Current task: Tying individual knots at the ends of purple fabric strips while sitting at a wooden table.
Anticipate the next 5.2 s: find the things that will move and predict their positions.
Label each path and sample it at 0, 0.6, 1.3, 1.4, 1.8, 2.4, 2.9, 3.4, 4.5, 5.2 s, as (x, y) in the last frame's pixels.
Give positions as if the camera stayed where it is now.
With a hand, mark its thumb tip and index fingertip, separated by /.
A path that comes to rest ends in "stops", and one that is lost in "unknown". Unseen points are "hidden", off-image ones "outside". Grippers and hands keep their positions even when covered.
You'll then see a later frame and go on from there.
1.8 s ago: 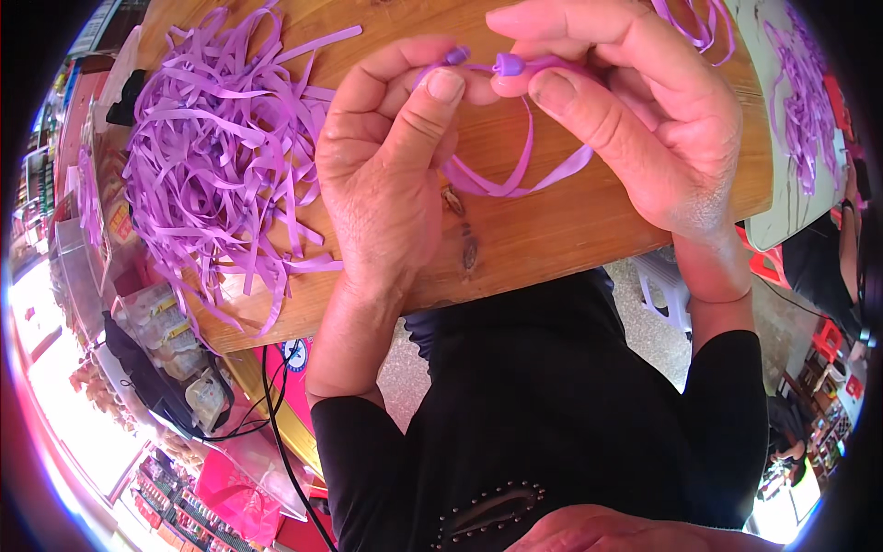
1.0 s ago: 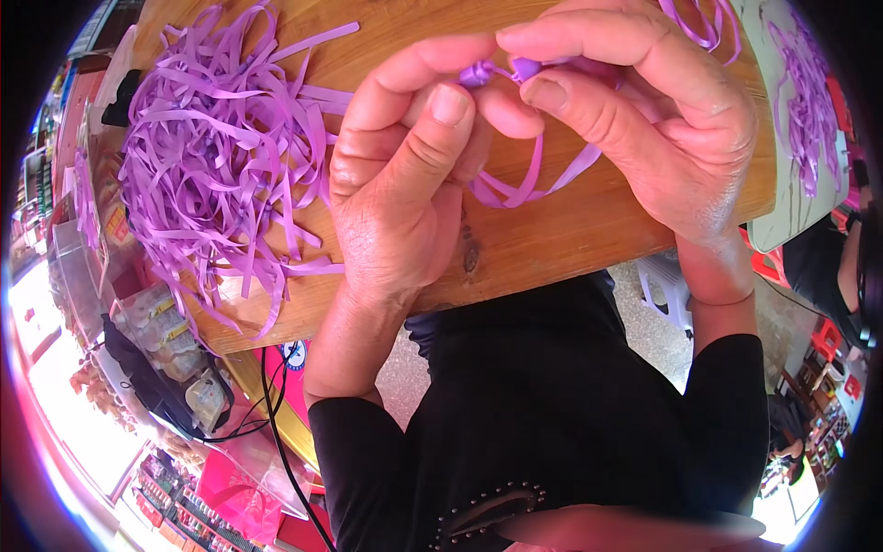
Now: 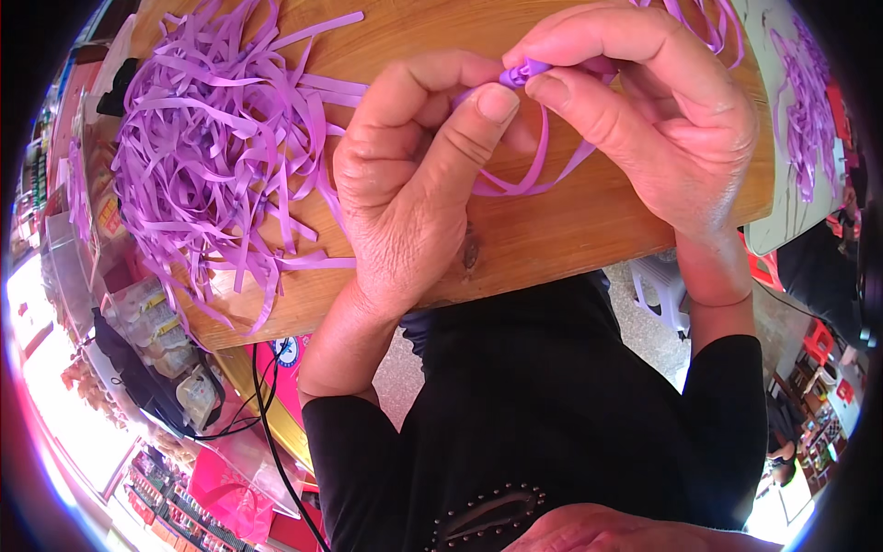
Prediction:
purple fabric strip with clasp: (542, 145) (529, 128) (526, 129) (524, 129) (527, 129) (541, 130) (540, 134) (557, 137) (536, 125) (544, 128)
left hand: (494, 97)/(496, 59) (483, 103)/(487, 80) (487, 113)/(494, 86) (487, 111)/(494, 84) (489, 117)/(492, 88) (514, 111)/(508, 76) (520, 130)/(516, 98) (522, 144)/(526, 113) (507, 135)/(509, 93) (539, 138)/(516, 117)
right hand: (559, 97)/(548, 53) (566, 77)/(543, 63) (556, 92)/(541, 76) (551, 97)/(541, 79) (560, 102)/(554, 76) (571, 100)/(556, 57) (560, 114)/(564, 84) (567, 125)/(559, 110) (561, 130)/(518, 5) (558, 128)/(550, 121)

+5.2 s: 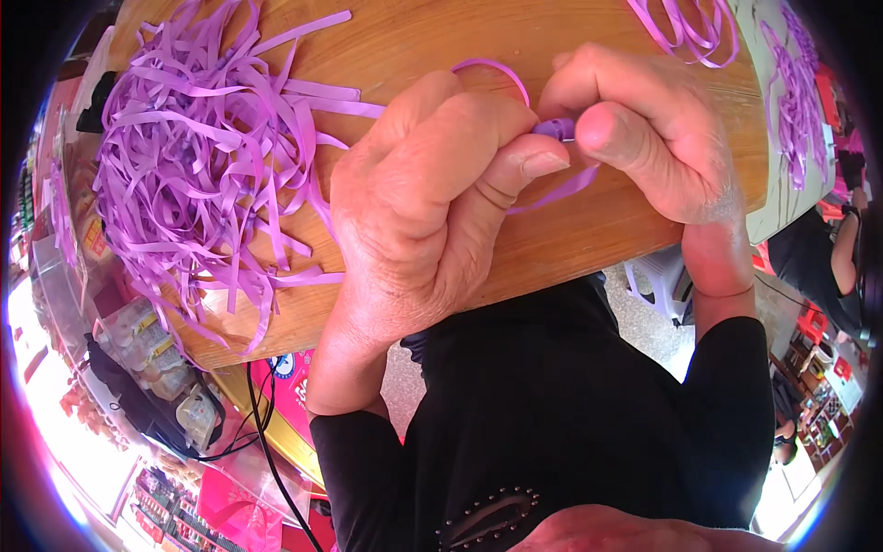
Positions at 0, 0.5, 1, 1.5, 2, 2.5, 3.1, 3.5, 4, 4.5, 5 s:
purple fabric strip with clasp: (559, 135) (558, 175) (547, 153) (628, 85) (785, 93) outside hidden hidden hidden hidden hidden
purple fabric strip with clasp: hidden hidden hidden hidden hidden hidden (212, 89) outside (538, 19) (425, 1) (324, 96)
left hand: (553, 146)/(528, 123) (570, 203)/(545, 152) (556, 170)/(538, 138) (490, 85)/(457, 32) (492, 103)/(497, 88) (525, 108)/(526, 96) (541, 131)/(537, 120) (539, 136)/(538, 118) (490, 92)/(470, 46) (347, 30)/(358, 22) (456, 33)/(459, 0)
right hand: (581, 140)/(561, 126) (578, 161)/(573, 189) (557, 107)/(560, 177) (693, 16)/(667, 94) unknown

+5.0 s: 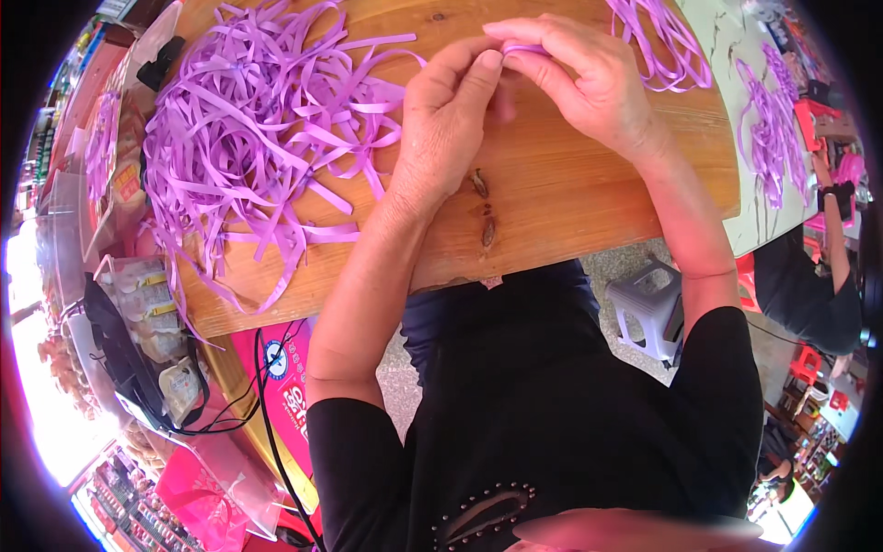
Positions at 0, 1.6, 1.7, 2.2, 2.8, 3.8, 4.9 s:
purple fabric strip with clasp: (400, 83) (405, 64) (402, 68) (409, 65) (414, 61) (422, 54) (429, 51)
left hand: (494, 57)/(497, 37) (502, 64)/(498, 52) (510, 67)/(503, 54) (501, 67)/(504, 62) (493, 75)/(496, 69) (501, 67)/(504, 61) (501, 77)/(512, 74)
right hand: (513, 62)/(499, 43) (545, 72)/(524, 42) (535, 67)/(517, 38) (530, 76)/(520, 54) (544, 89)/(517, 54) (556, 65)/(556, 48) (549, 66)/(557, 58)

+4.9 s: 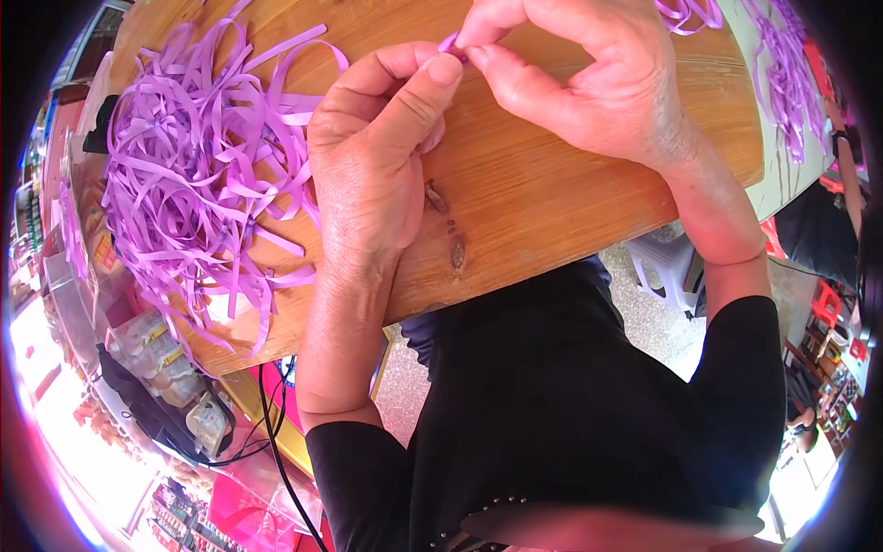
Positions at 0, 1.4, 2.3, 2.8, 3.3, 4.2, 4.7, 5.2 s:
purple fabric strip with clasp: (310, 62) (317, 63) (318, 55) (323, 56) (342, 44) outside (411, 38) (363, 66)
left hand: (431, 59)/(449, 48) (438, 59)/(463, 46) (446, 67)/(449, 46) (407, 66)/(407, 57) (413, 72)/(435, 59) (85, 201)/(80, 200) (479, 7)/outside (321, 47)/(312, 10)
right hand: (492, 33)/(499, 19) (534, 41)/(534, 26) (480, 62)/(453, 35) (522, 18)/(527, 10) (458, 96)/(407, 37) outside outside outside

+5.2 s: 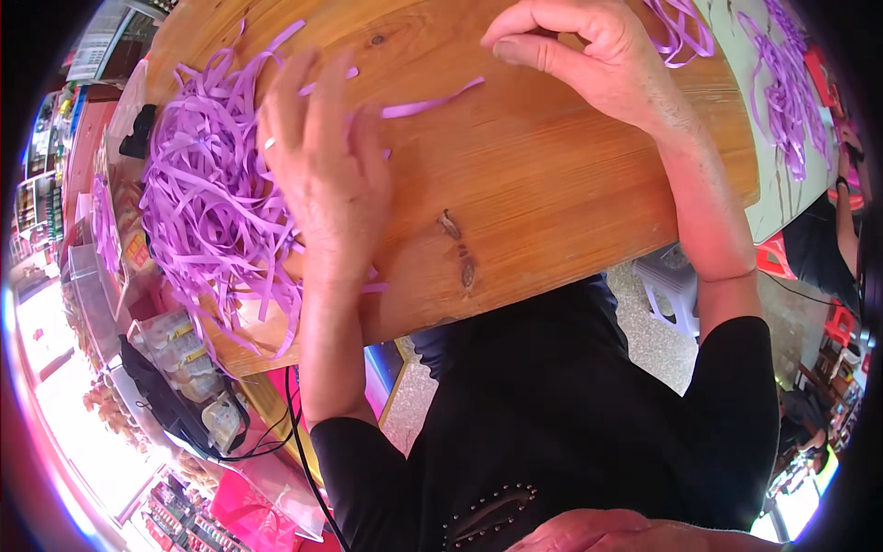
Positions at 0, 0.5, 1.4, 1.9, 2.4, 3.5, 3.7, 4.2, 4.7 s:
purple fabric strip with clasp: (386, 113) (383, 114) (385, 110) (393, 119) (404, 120) (418, 129) (407, 128) (406, 123) (405, 114)
left hand: (352, 95)/(344, 64) (403, 78)/(404, 46) (420, 105)/(415, 93) (442, 92)/(435, 77) (444, 98)/(439, 90) (464, 122)/(462, 118) (457, 110)/(452, 108) (443, 108)/(444, 95) (418, 108)/(436, 91)
right hand: (524, 51)/(509, 36) (484, 85)/(482, 72) (498, 115)/(475, 106) (474, 99)/(433, 80) (463, 82)/(460, 73) (507, 122)/(477, 85) (490, 100)/(483, 60) (481, 93)/(482, 89) (490, 83)/(476, 64)

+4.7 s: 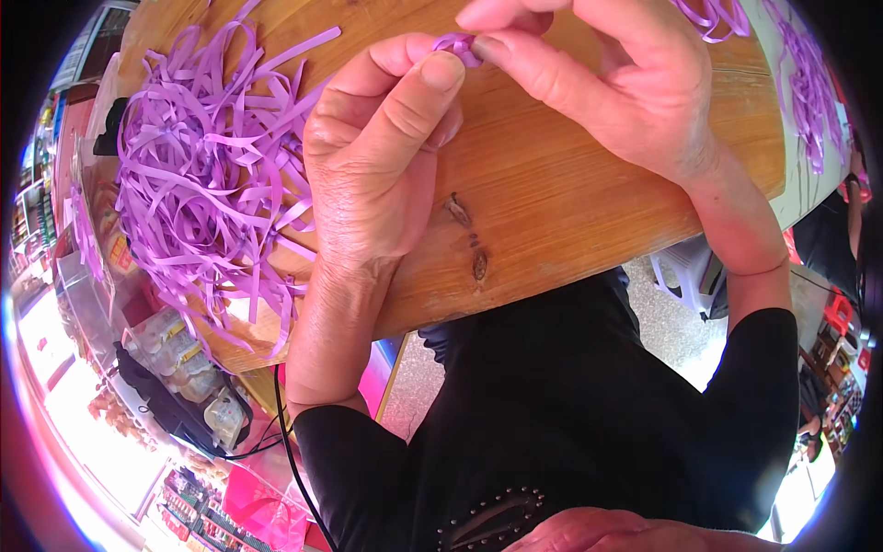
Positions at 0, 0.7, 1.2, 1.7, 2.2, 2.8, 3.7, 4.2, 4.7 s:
purple fabric strip with clasp: (407, 76) (434, 94) (408, 96) (399, 97) (399, 101) (400, 106) (411, 106) stops
left hand: (425, 68)/(450, 45) (483, 90)/(483, 58) (459, 78)/(451, 48) (453, 85)/(445, 56) (453, 86)/(445, 61) (456, 86)/(452, 64) (472, 79)/(461, 59) (480, 92)/(473, 76) (480, 90)/(469, 74)
right hand: (531, 38)/(514, 10) (562, 83)/(566, 66) (559, 65)/(561, 54) (548, 65)/outside (539, 74)/(522, 1) (556, 48)/(540, 13) (604, 59)/(562, 4) (594, 54)/(551, 0) (591, 49)/(544, 1)

